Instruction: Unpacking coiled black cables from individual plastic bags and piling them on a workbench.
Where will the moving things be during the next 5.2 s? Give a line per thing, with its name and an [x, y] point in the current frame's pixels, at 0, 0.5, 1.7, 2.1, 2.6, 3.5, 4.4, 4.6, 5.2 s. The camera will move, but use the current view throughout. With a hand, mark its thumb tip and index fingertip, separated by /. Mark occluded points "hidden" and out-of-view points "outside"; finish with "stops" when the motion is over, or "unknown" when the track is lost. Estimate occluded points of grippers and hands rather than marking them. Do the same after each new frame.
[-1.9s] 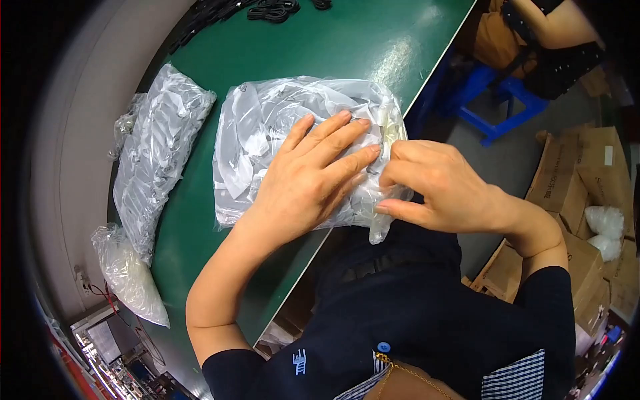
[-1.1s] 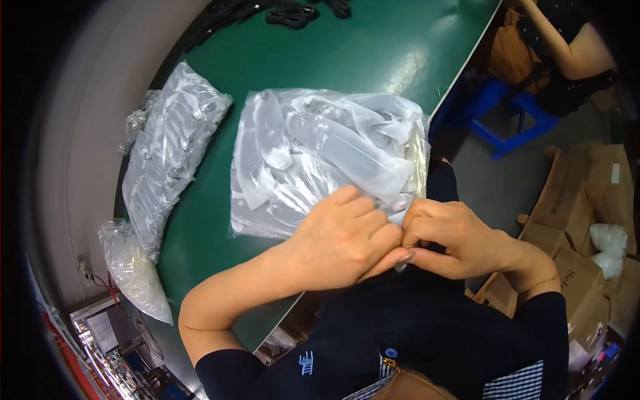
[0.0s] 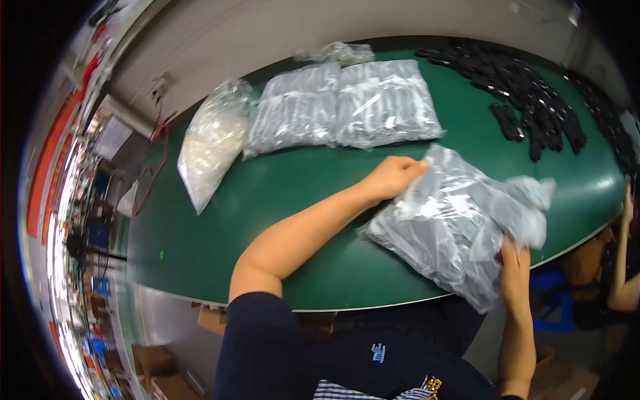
large clear plastic cable bag: [450, 225] [434, 179] [417, 169] [414, 170] [411, 171] [398, 163] [473, 138] [494, 110] [480, 54]
pile of coiled black cables: [515, 90] [515, 90] [524, 89] [525, 87] [538, 92] [545, 99] stops
left hand: [425, 165]/[419, 177] [394, 115]/[398, 126] [372, 150]/[371, 153] [369, 158]/[365, 159] [364, 162]/[363, 165] [349, 127]/[339, 118] [443, 60]/[440, 74] [458, 20]/[462, 29] outside
right hand: [504, 242]/[501, 230] [489, 140]/[483, 137] [506, 108]/[506, 92] [508, 74]/[509, 66] [475, 75]/[470, 63] [425, 234]/[417, 201] [480, 191]/[488, 171] [530, 125]/[527, 125] [541, 34]/[532, 38]

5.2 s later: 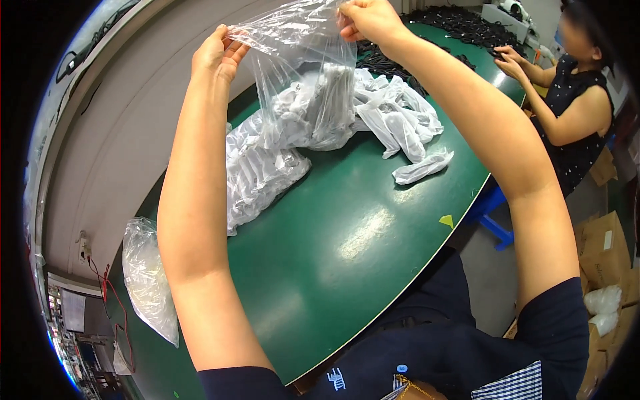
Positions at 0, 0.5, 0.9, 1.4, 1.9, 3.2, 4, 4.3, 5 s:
large clear plastic cable bag: [300, 70] [289, 81] [306, 101] [227, 182] [235, 259] [164, 185] hidden hidden hidden
clear bag of yellowish plastic scraps: [148, 278] [148, 278] [148, 278] [148, 278] [148, 278] [139, 281] [146, 327] [193, 308] [206, 282]
small crumpled clear plastic bag: [204, 138] [204, 138] [204, 138] [204, 138] [204, 138] [126, 194] hidden hidden hidden
left hand: [221, 26]/[229, 29] [194, 13]/[204, 15] outside [177, 184]/[178, 169] [202, 254]/[201, 243] [119, 279]/[118, 268] [222, 349]/[225, 352] [219, 339]/[210, 335] [220, 327]/[215, 326]
right hand: [343, 8]/[337, 20] outside outside [439, 132]/[441, 103] [357, 169]/[343, 128] [180, 178]/[161, 165] [180, 303]/[182, 306] [195, 318]/[200, 303] [210, 321]/[201, 315]

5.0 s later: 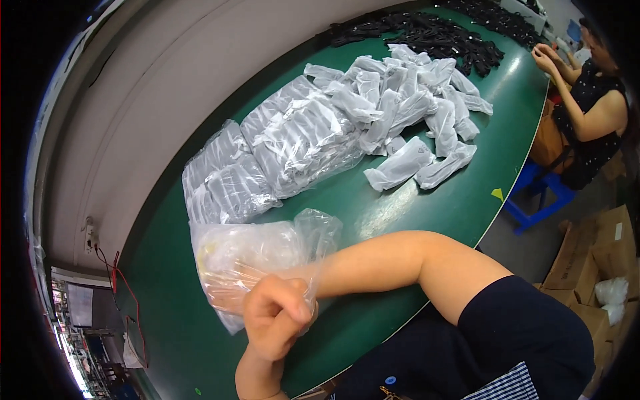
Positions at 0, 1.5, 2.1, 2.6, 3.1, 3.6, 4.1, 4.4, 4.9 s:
large clear plastic cable bag: [300, 135] [300, 135] [300, 135] [300, 135] [300, 135] [289, 138] [278, 107] [325, 161] [372, 170]
clear bag of yellowish plastic scraps: [255, 262] [284, 253] [269, 255] [236, 270] [264, 270] [201, 283] stops
left hand: [298, 317]/[291, 316] [238, 287]/[226, 268] [278, 277]/[248, 238] [284, 257]/[307, 237] [235, 269]/[250, 250] [153, 296]/[144, 277] [232, 94]/[208, 78] [306, 162]/[306, 155] [395, 252]/[395, 254]
right hand: [247, 310]/[235, 304] [280, 295]/[241, 277] [311, 291]/[278, 286] [266, 302]/[249, 297] [294, 248]/[283, 261] [318, 166]/[319, 160] [244, 66]/[259, 67] [335, 125]/[342, 126] [410, 243]/[415, 235]

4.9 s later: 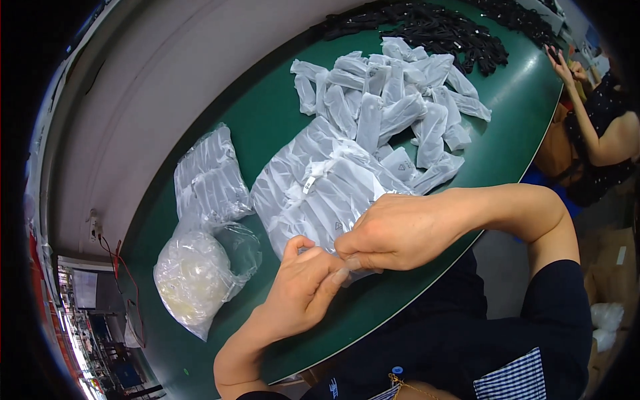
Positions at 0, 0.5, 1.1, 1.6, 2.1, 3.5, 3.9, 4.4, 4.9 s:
large clear plastic cable bag: [325, 190] [334, 215] [341, 222] [346, 205] [347, 208] [334, 219] [342, 214] [334, 223] [331, 215]
left hand: [343, 274]/[343, 275] [366, 294]/[368, 280] [379, 321]/[365, 309] [382, 280]/[388, 260] [391, 287]/[390, 271] [366, 297]/[371, 287] [341, 315]/[355, 293] [333, 312]/[335, 295] [336, 305]/[328, 308]
right hand: [357, 268]/[368, 258] [416, 274]/[417, 264] [412, 268]/[404, 262] [424, 252]/[427, 241] [420, 257]/[408, 255] [429, 235]/[426, 230] [417, 192]/[420, 182] [365, 304]/[354, 287] [360, 305]/[370, 297]

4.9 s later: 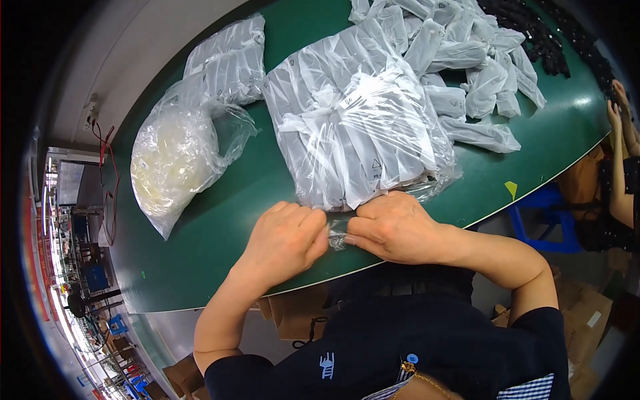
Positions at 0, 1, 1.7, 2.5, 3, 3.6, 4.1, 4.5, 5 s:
large clear plastic cable bag: [355, 120] [347, 132] outside [155, 62] [319, 139] [215, 150] hidden hidden hidden
clear bag of yellowish plastic scraps: [177, 162] [177, 162] [177, 162] [177, 162] [177, 162] [153, 178] [187, 195] [185, 187] [175, 186]
pile of cables in white sleeves: [465, 65] [465, 65] [465, 65] [391, 71] [365, 63] stops
left hand: [325, 229]/[315, 230] [248, 83]/[276, 78] unknown
right hand: [353, 239]/[368, 232] [341, 29]/[350, 45] unknown

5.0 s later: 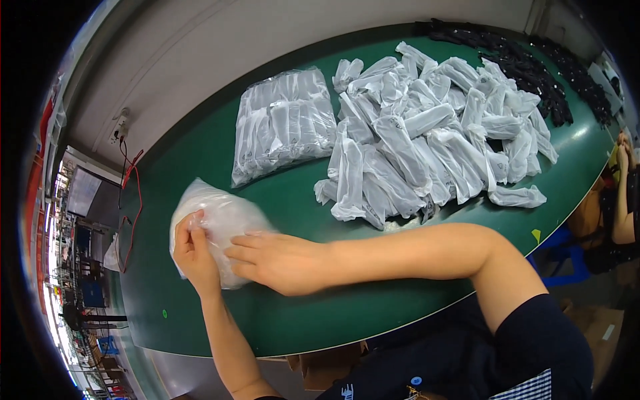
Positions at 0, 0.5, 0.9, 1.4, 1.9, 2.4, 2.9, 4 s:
large clear plastic cable bag: [283, 122] [283, 122] [284, 119] [293, 128] [316, 140] [327, 175] [313, 175] [442, 253]
clear bag of yellowish plastic scraps: [220, 228] [212, 211] [208, 217] stops
pile of cables in white sleeves: [435, 135] [452, 122] [451, 116] [453, 114] [471, 117] [448, 98] [440, 103] [440, 103]
left hand: [200, 224]/[203, 217] [219, 219]/[196, 194] [294, 159]/[296, 121] [300, 168]/[302, 139] [332, 212]/[323, 167] [329, 120]/[316, 101] [296, 109]/[294, 117] [429, 227]/[438, 208]
right hand: [263, 275]/[247, 268] [357, 199]/[345, 186] [350, 170]/[343, 159] [351, 124]/[346, 110] [502, 234]/[497, 199] [458, 153]/[453, 114] [433, 177]/[420, 148] [487, 215]/[480, 201]

